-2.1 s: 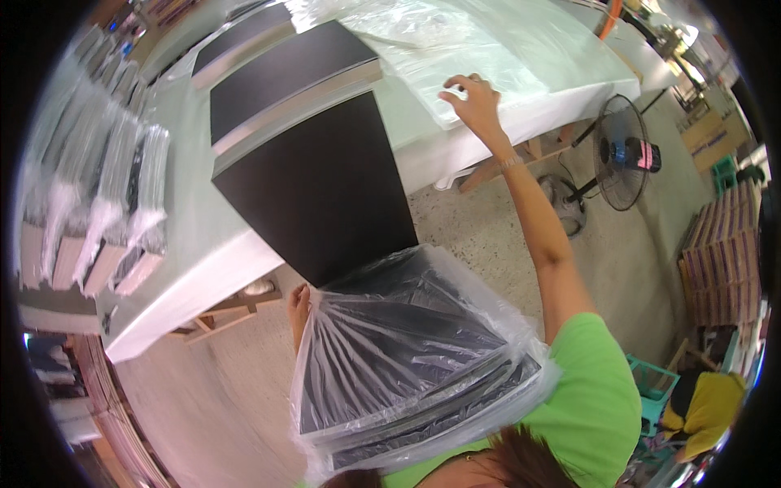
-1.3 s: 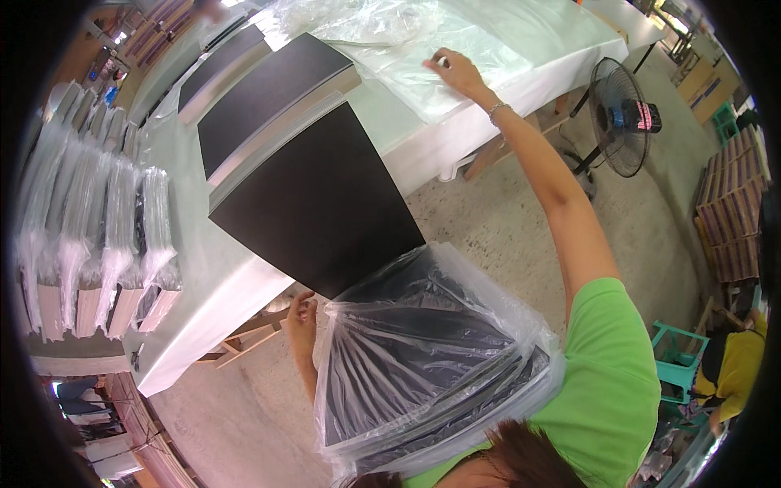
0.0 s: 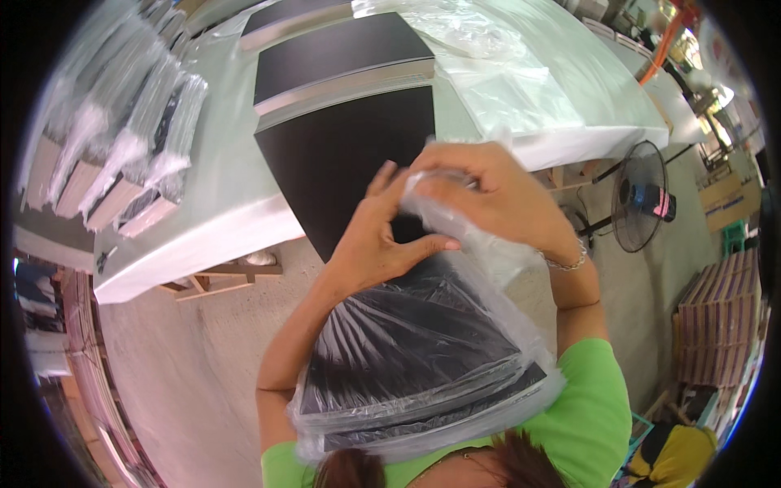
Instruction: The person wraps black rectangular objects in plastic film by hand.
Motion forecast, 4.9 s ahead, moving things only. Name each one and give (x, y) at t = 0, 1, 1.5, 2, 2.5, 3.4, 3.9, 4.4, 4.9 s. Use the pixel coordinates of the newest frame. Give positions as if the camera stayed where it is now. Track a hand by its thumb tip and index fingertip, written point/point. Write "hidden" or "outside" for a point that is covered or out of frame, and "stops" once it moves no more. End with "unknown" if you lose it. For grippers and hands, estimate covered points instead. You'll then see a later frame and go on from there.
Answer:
clear plastic bag: (470, 226) (393, 205) (380, 211) (376, 211) (383, 234) (397, 240) (404, 240) (405, 205) (425, 222)
clear plastic bag: hidden (479, 197) (390, 174) (415, 196) (531, 238) (456, 262) (449, 264) (457, 287) (466, 281)
left hand: (445, 244)/(433, 182) (334, 225)/(347, 228) (368, 221)/(375, 222) (295, 221)/(310, 210) (310, 200)/(315, 199) (343, 198)/(354, 210) (379, 205)/(389, 198) (310, 211)/(332, 201) (313, 264)/(360, 253)
right hand: (430, 171)/(425, 166) (496, 113)/(502, 110) (368, 240)/(364, 207) (456, 188)/(448, 184) (596, 163)/(592, 159) (433, 203)/(433, 196) (420, 214)/(419, 216) (512, 166)/(482, 170) (535, 183)/(500, 172)

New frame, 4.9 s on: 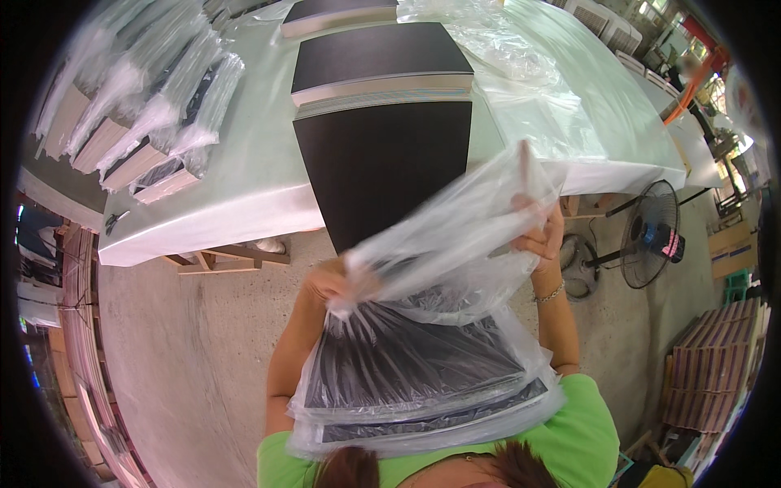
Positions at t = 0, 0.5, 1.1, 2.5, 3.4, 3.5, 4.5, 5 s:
black and white rectangular board: (386, 174) (386, 174) (384, 208) (408, 331) stops
clear plastic bag: (445, 232) (425, 161) (385, 160) (410, 339) stops
clear plastic bag: (476, 293) (500, 233) (487, 222) (487, 208) (405, 205) (404, 205) (419, 210) (413, 220)
left hand: (332, 259)/(378, 255) (343, 176)/(335, 149) (275, 194)/(286, 147) (486, 211)/(479, 204) (364, 171)/(356, 146) (363, 172)/(348, 138) (369, 195)/(369, 189) (373, 201)/(373, 204)
right hand: (551, 208)/(520, 193) (537, 151)/(538, 113) (502, 148)/(485, 116) (529, 164)/(471, 99) (460, 159)/(455, 161) (457, 158)/(453, 161) (470, 136)/(477, 161) (459, 147)/(467, 141)

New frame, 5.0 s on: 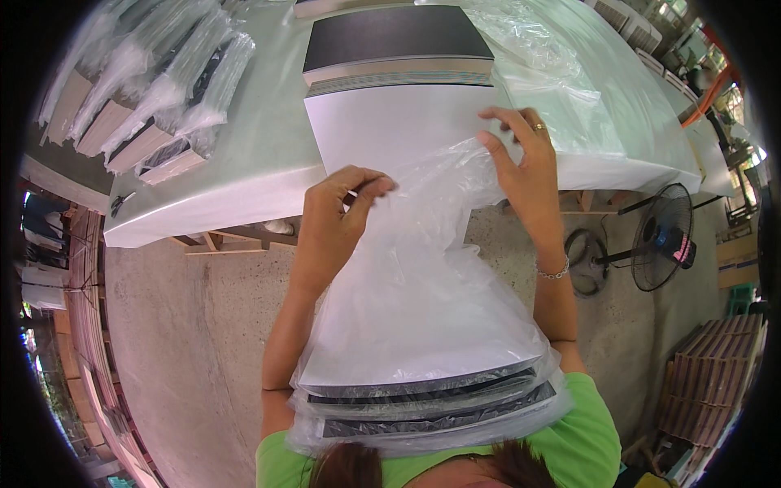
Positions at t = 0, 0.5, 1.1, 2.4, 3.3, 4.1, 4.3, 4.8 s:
black and white rectangular board: (398, 146) (398, 146) (398, 146) (398, 146) (401, 189) (406, 216) (417, 281) (418, 319)
clear plastic bag: (427, 207) (390, 197) (413, 217) (388, 205) (407, 134) (406, 193) (417, 283) (421, 324)
left hand: (385, 186)/(385, 189) (416, 209)/(416, 213) (361, 196)/(364, 192) (293, 179)/(320, 164) (305, 151)/(307, 118) (298, 206)/(322, 182) (334, 256)/(343, 243) (350, 248)/(350, 241)
right hand: (480, 132)/(489, 126) (441, 214)/(427, 184) (503, 192)/(503, 186) (479, 207)/(452, 205) (516, 137)/(518, 120) (531, 168)/(514, 153) (501, 227)/(490, 216) (496, 207)/(497, 202)

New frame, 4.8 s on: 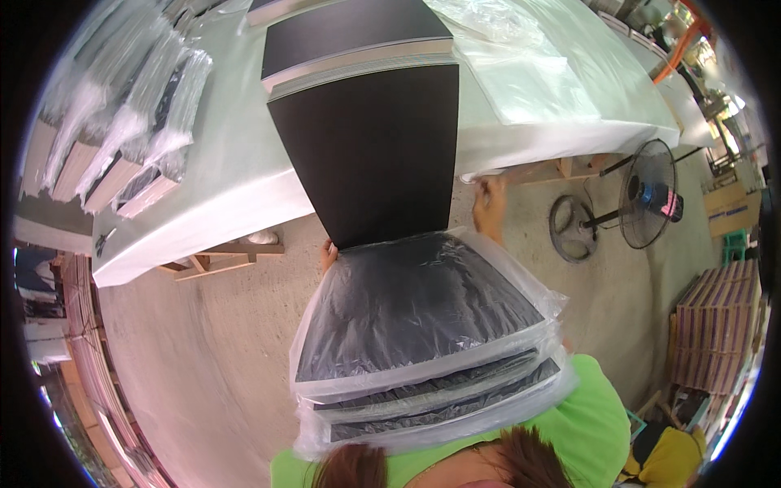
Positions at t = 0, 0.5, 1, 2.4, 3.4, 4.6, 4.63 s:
clear plastic bag: hidden (532, 84) (533, 84) (450, 187) (437, 169) (367, 153) (370, 155)
clear plastic bag: hidden hidden hidden (497, 175) (493, 172) (525, 197) (549, 199)
left hand: (335, 248)/(334, 240) (335, 251)/(335, 243) (302, 239)/(302, 230) (292, 169)/(356, 176) (368, 190)/(378, 194) (293, 170)/(305, 165) (288, 171)/(300, 166)
right hand: (476, 186)/(476, 181) (536, 85)/(538, 86) (525, 69)/(533, 64) (526, 57)/(506, 60) (525, 105)/(518, 102) (607, 200)/(599, 193) (619, 206)/(611, 199)

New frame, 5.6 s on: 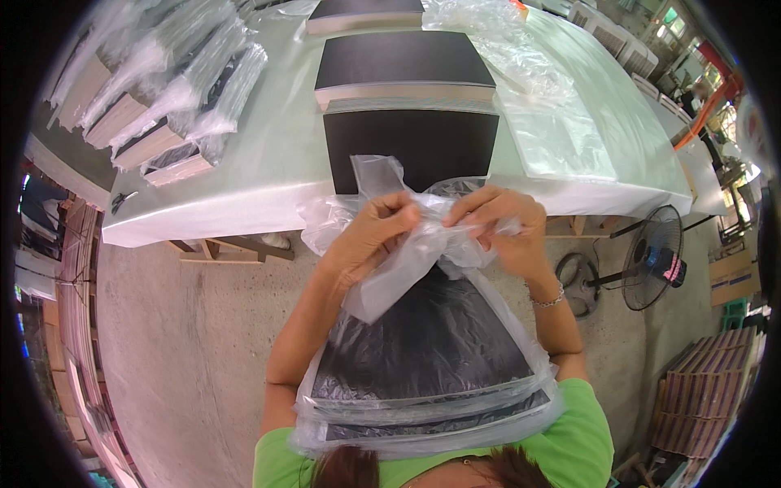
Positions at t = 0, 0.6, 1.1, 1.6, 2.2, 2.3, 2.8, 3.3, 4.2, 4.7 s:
black and white rectangular board: (411, 161) (411, 161) (411, 161) (411, 161) (411, 161) (411, 161) (408, 217) (409, 265) (418, 331) (418, 331)
clear plastic bag: (403, 238) (443, 255) (378, 269) (397, 232) (413, 162) (414, 146) (413, 168) (409, 262) (420, 339) (420, 339)
clear plastic bag: (470, 232) (473, 216) (459, 324) (424, 315) (468, 262) (464, 232) (468, 230) (470, 291) (521, 205) (463, 211)
left hand: (417, 209)/(416, 210) (398, 186)/(411, 202) (294, 215)/(326, 204) (272, 212)/(294, 194) (313, 167)/(315, 145) (310, 157)/(323, 117) (290, 187)/(305, 139) (317, 260)/(331, 250) (508, 212)/(499, 205) (390, 153)/(403, 179)
right hand: (476, 221)/(473, 218) (506, 283)/(485, 278) (504, 287)/(465, 286) (517, 268)/(483, 266) (520, 167)/(522, 158) (522, 148)/(523, 136) (521, 161)/(516, 127) (506, 244)/(498, 240) (595, 149)/(518, 106) (511, 182)/(515, 129)

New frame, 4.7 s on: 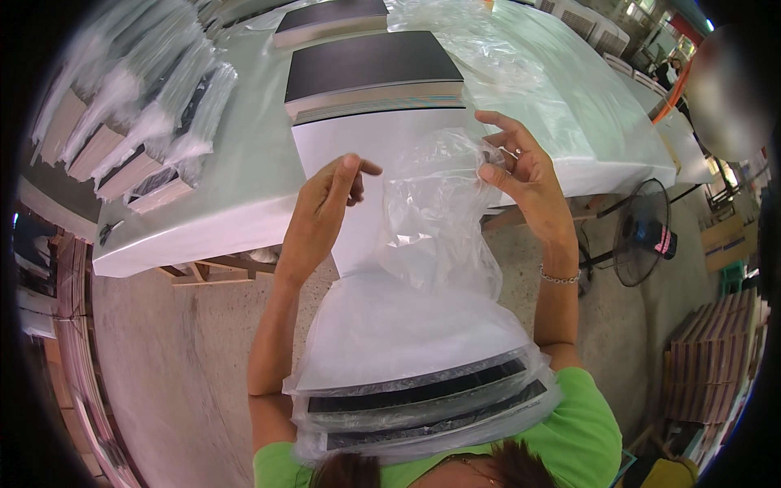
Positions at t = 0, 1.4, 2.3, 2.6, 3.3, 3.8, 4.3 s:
clear plastic bag: (437, 207) (407, 249) (449, 210) (423, 230) (381, 226) (412, 191) (386, 136)
left hand: (358, 159)/(375, 182) (406, 191)/(399, 198) (324, 164)/(305, 159) (393, 201)/(399, 196) (278, 195)/(298, 181) (296, 227)/(300, 198) (284, 172)/(301, 121)
right hand: (482, 173)/(480, 120) (427, 197)/(410, 174) (480, 148)/(482, 148) (450, 200)/(444, 203) (503, 223)/(441, 227) (581, 194)/(538, 150) (489, 131)/(485, 111)

